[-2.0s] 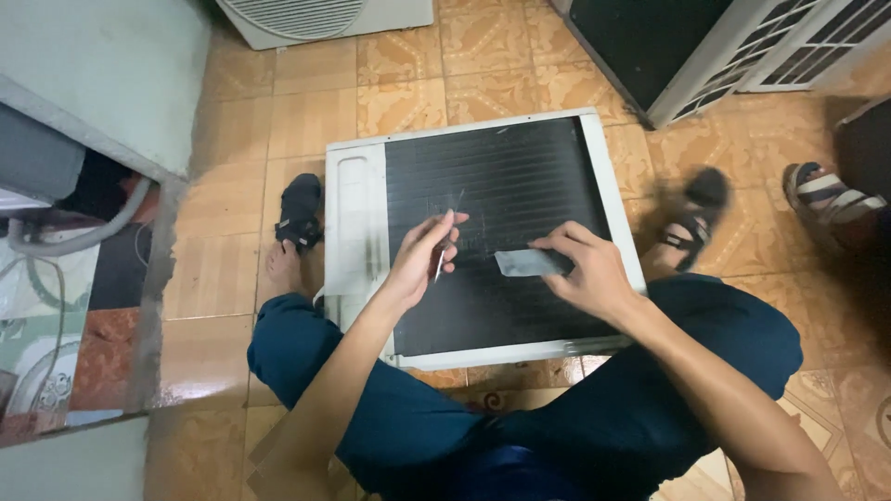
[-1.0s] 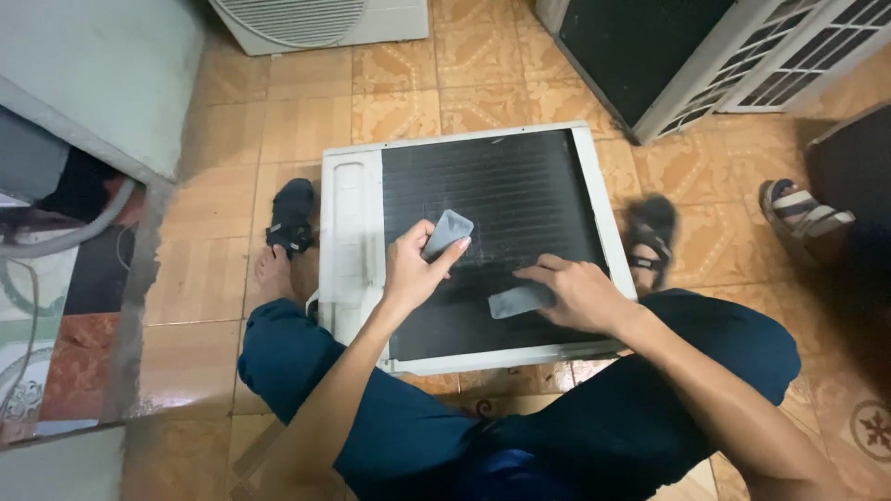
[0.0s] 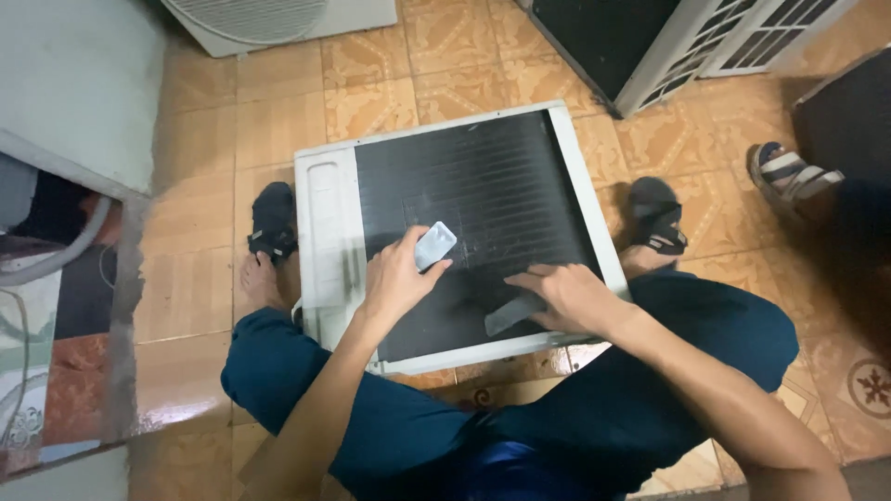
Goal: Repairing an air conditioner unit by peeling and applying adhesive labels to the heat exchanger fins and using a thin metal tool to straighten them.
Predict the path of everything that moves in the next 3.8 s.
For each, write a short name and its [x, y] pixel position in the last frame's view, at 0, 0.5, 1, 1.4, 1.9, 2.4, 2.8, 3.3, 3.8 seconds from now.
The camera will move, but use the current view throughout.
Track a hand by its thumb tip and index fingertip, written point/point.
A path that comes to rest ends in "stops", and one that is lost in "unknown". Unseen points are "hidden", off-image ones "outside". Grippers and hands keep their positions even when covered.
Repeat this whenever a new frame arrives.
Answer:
plain flat metal fin comb: [521, 310] [513, 298] [508, 306] [504, 306] [486, 272] [478, 237] [459, 266] [486, 254] [484, 241]
left hand: [444, 263]/[428, 232] [436, 269]/[426, 234] [433, 273]/[429, 228] [437, 269]/[432, 228] [439, 273]/[425, 233] [443, 267]/[413, 214] [440, 263]/[406, 206] [444, 264]/[428, 242] [435, 250]/[423, 242]
right hand: [532, 308]/[513, 280] [514, 308]/[512, 294] [510, 306]/[511, 295] [506, 306]/[507, 297] [496, 280]/[498, 269] [491, 250]/[483, 240] [475, 275]/[466, 264] [483, 258]/[478, 250] [491, 254]/[486, 249]

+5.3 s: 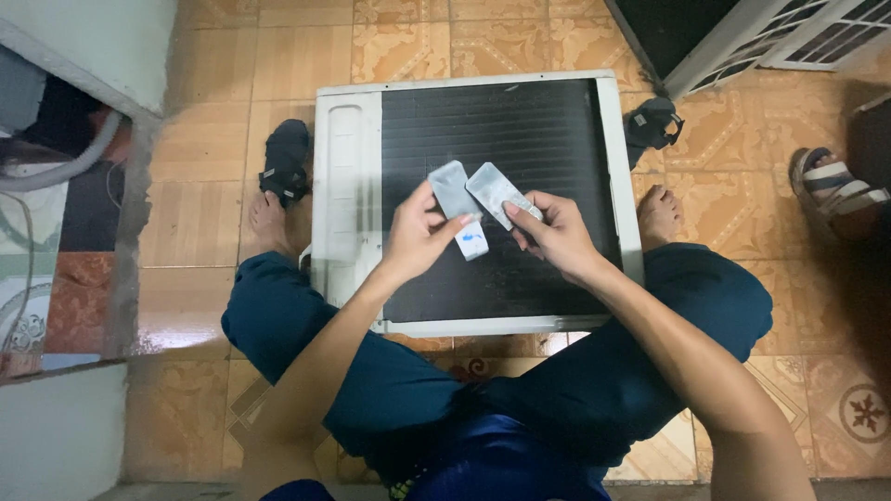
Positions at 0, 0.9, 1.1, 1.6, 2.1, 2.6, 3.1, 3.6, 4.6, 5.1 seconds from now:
flat metal fin comb with blue-and-white label: [458, 210] [444, 201] [446, 204] [442, 209] [441, 215] [448, 218] [452, 221] [447, 233] [454, 243] [453, 243]
plain flat metal fin comb: [504, 199] [498, 209] [504, 205] [515, 210] [506, 219] [519, 212] [520, 212] [544, 233] [553, 237] [556, 213]
left hand: [470, 218]/[453, 178] [458, 209]/[445, 182] [459, 208]/[449, 184] [451, 201]/[441, 173] [441, 195]/[447, 166] [464, 216]/[454, 179] [466, 224]/[457, 183] [450, 255]/[454, 207] [450, 255]/[463, 220] [460, 256]/[451, 221]
right hand: [509, 206]/[512, 225] [504, 215]/[510, 233] [510, 210]/[516, 229] [512, 212]/[509, 200] [497, 236]/[507, 196] [510, 231]/[522, 191] [513, 230]/[527, 189] [541, 244]/[541, 215] [562, 242]/[556, 223] [558, 220]/[573, 202]

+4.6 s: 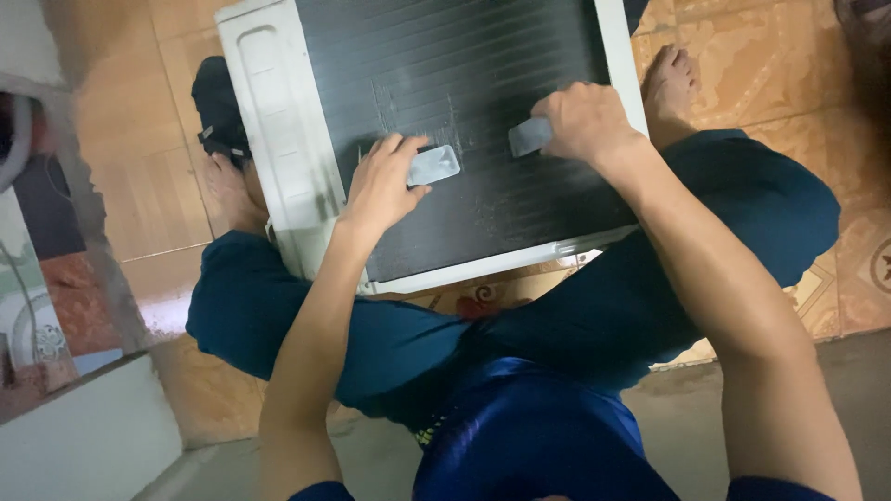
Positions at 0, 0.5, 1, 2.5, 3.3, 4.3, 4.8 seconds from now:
plain flat metal fin comb: [543, 131] [544, 97] [510, 72] [462, 79] stops
thin metal tweezers: [331, 174] [331, 174] [382, 205] [530, 202] [539, 189] [537, 193] [549, 184]
left hand: [420, 189]/[426, 140] [433, 182]/[412, 139] [373, 180]/[352, 179] [447, 195]/[431, 177] [447, 212]/[431, 188] [446, 215]/[430, 186] [444, 208]/[429, 179]
right hand: [555, 137]/[545, 113] [548, 109]/[565, 78] [540, 80]/[539, 34] [510, 199]/[522, 184] [520, 184]/[527, 176] [519, 184]/[524, 178] [532, 177]/[542, 171]

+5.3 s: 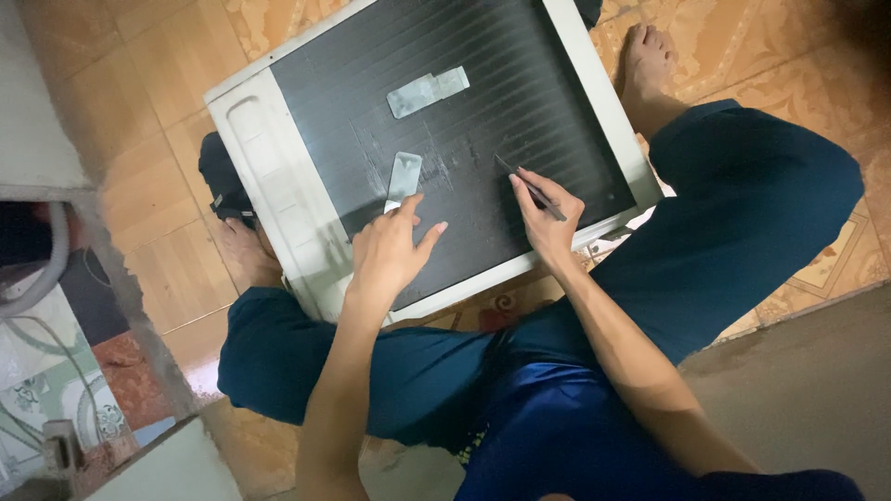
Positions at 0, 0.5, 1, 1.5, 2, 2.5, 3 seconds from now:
thin metal tweezers: [530, 188] [524, 190] [529, 187] [543, 185] [549, 181] [544, 166] [554, 169]
right hand: [512, 179]/[521, 170] [507, 182]/[513, 173] [513, 178]/[519, 170] [519, 176]/[533, 166] [520, 170]/[533, 163] [517, 170]/[535, 156] [532, 173]/[547, 158]

